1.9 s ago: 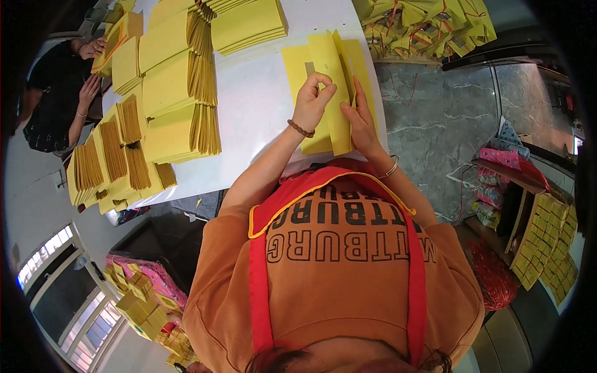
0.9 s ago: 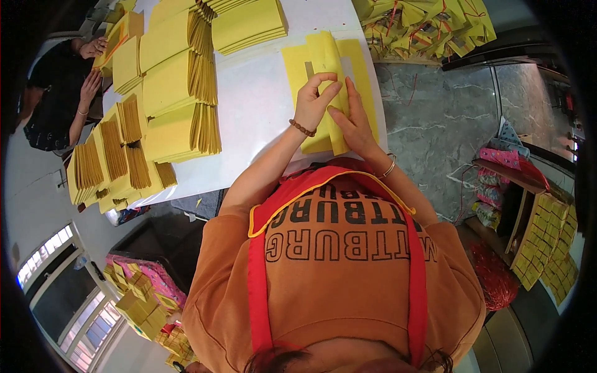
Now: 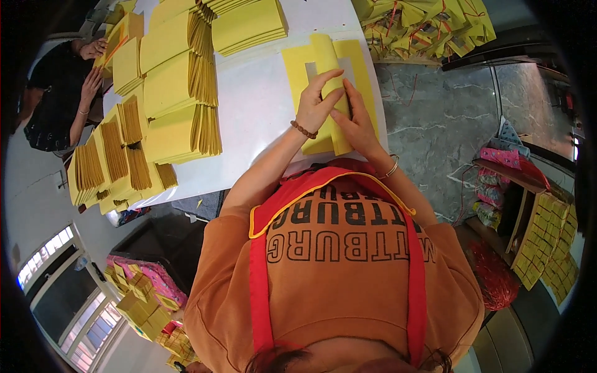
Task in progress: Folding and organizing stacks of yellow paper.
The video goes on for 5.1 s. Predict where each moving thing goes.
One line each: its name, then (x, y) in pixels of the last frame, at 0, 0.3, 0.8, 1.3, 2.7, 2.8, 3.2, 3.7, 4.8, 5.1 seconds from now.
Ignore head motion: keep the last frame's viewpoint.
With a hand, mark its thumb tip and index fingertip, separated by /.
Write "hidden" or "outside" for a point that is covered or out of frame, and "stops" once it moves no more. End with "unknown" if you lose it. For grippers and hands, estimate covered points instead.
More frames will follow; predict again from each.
bundle of yellow paper sheets with silver foil: (331, 91) (332, 93) (335, 92) hidden (335, 92) (334, 92) (330, 92) (337, 95) (339, 105) (338, 114)
left hand: (335, 90)/(337, 69) (338, 92)/(344, 80) (343, 92)/(346, 78) unknown
right hand: (332, 110)/(345, 80) (360, 102)/(379, 82) (359, 110)/(373, 88) unknown

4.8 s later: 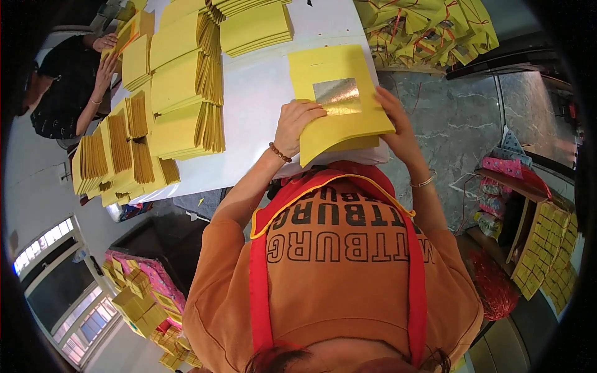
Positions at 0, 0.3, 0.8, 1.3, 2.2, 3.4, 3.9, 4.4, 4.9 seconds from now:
bundle of yellow paper sheets with silver foil: (340, 107) (340, 116) (333, 92) (331, 95) (341, 93) (327, 98) (289, 36) (255, 24) (256, 24)
left hand: (322, 127)/(323, 112) (318, 135)/(321, 121) (310, 103)/(304, 102) (310, 106)/(297, 96) (354, 111)/(351, 81) (338, 126)/(338, 97) (282, 50)/(292, 27) (254, 39)/(264, 23) (249, 48)/(264, 23)
right hand: (380, 120)/(377, 93) (370, 129)/(366, 119) (366, 109)/(369, 94) (361, 107)/(366, 93) (364, 110)/(370, 94) (346, 107)/(354, 78) (414, 86)/(414, 68) (384, 111)/(391, 100) (368, 114)/(374, 99)

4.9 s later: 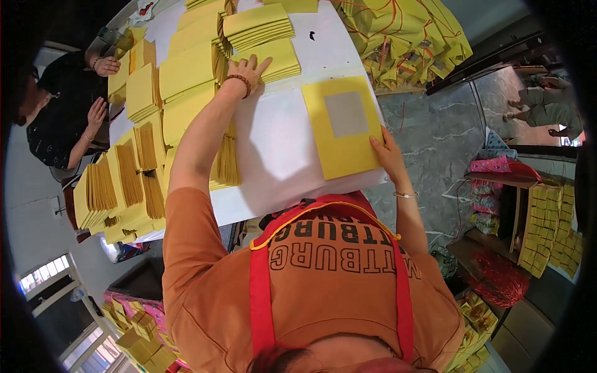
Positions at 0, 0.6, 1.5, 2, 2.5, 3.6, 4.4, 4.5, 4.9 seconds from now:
left hand: (255, 82)/(270, 57) (320, 129)/(295, 109) (345, 141)/(351, 130) (356, 121)/(345, 115) (349, 119)/(348, 119) (348, 122)/(347, 119) (357, 124)/(346, 103) (354, 121)/(342, 101) (355, 120)/(348, 103)
right hand: (372, 138)/(375, 124) (375, 138)/(376, 123) (371, 141)/(377, 119) (355, 156)/(358, 128) (357, 133)/(356, 114) (356, 144)/(360, 118) (354, 148)/(361, 118) (357, 145)/(361, 119) (344, 157)/(358, 119)

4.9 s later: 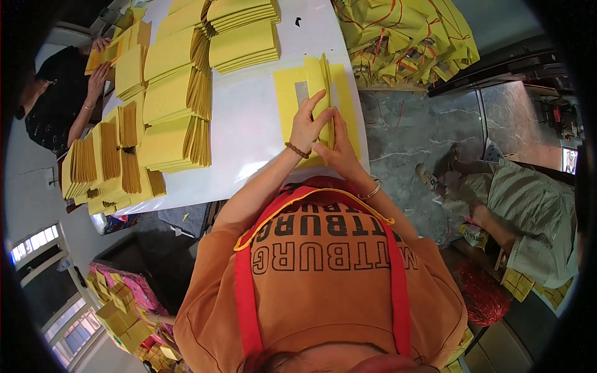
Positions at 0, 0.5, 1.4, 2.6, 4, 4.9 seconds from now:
left hand: (329, 110)/(324, 92) (318, 106)/(320, 103) (325, 108)/(322, 98) (322, 108)/(321, 104) (326, 110)/(323, 100) (329, 110)/(322, 92)

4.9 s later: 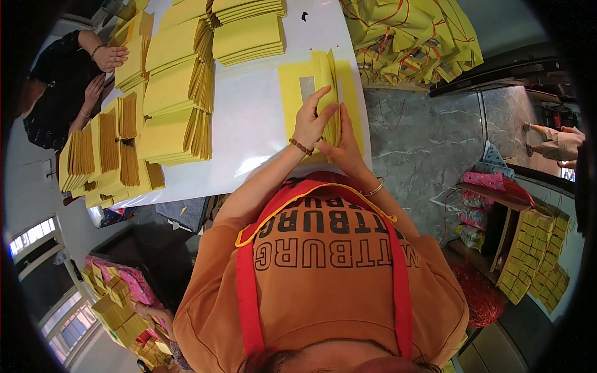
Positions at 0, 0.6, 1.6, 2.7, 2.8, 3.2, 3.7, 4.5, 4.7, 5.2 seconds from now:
bundle of yellow paper sheets with silver foil: (323, 102) (323, 102) (323, 102) (324, 105) (327, 104) (313, 99) (331, 91) (328, 130) (329, 128) (322, 106)
left hand: (333, 106)/(327, 88) (326, 106)/(326, 94) (327, 105)/(326, 94) (306, 93)/(296, 75) (294, 85)/(277, 62) (292, 92)/(290, 76) (261, 92)/(255, 64) (302, 143)/(308, 130) (301, 139)/(304, 127) (295, 113)/(289, 114)
right hand: (316, 146)/(342, 105) (315, 147)/(340, 106) (336, 132)/(341, 106) (348, 114)/(342, 101) (355, 112)/(348, 97) (350, 124)/(336, 96) (358, 88)/(352, 82) (357, 143)/(351, 129) (356, 139)/(352, 130) (350, 115)/(353, 109)

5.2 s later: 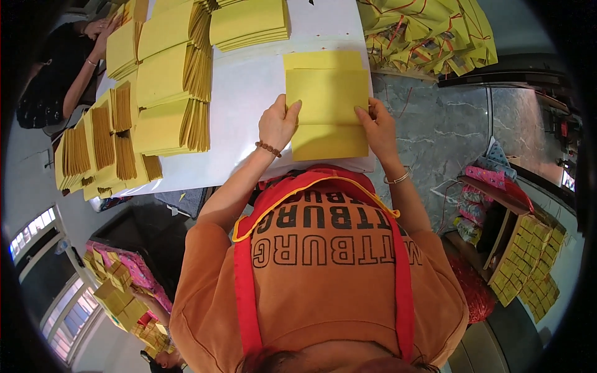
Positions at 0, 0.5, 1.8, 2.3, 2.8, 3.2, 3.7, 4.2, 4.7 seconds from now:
bundle of yellow paper sheets with silver foil: (327, 97) (325, 97) (325, 99) (329, 90) (339, 88) (284, 33) (253, 20) stops
left hand: (298, 104)/(291, 104) (298, 100)/(283, 85) (320, 103)/(323, 76) (323, 122)/(326, 99) (341, 109)/(337, 104) (278, 49)/(285, 30) (246, 33)/(260, 16) (254, 52)/(264, 22) (251, 44)/(260, 12)
right hand: (357, 109)/(360, 102) (358, 107)/(364, 100) (314, 131)/(325, 101) (330, 120)/(337, 92) (369, 93)/(368, 74) (411, 111)/(408, 84) (383, 106)/(380, 93) (335, 114)/(335, 98) (318, 154)/(317, 136)

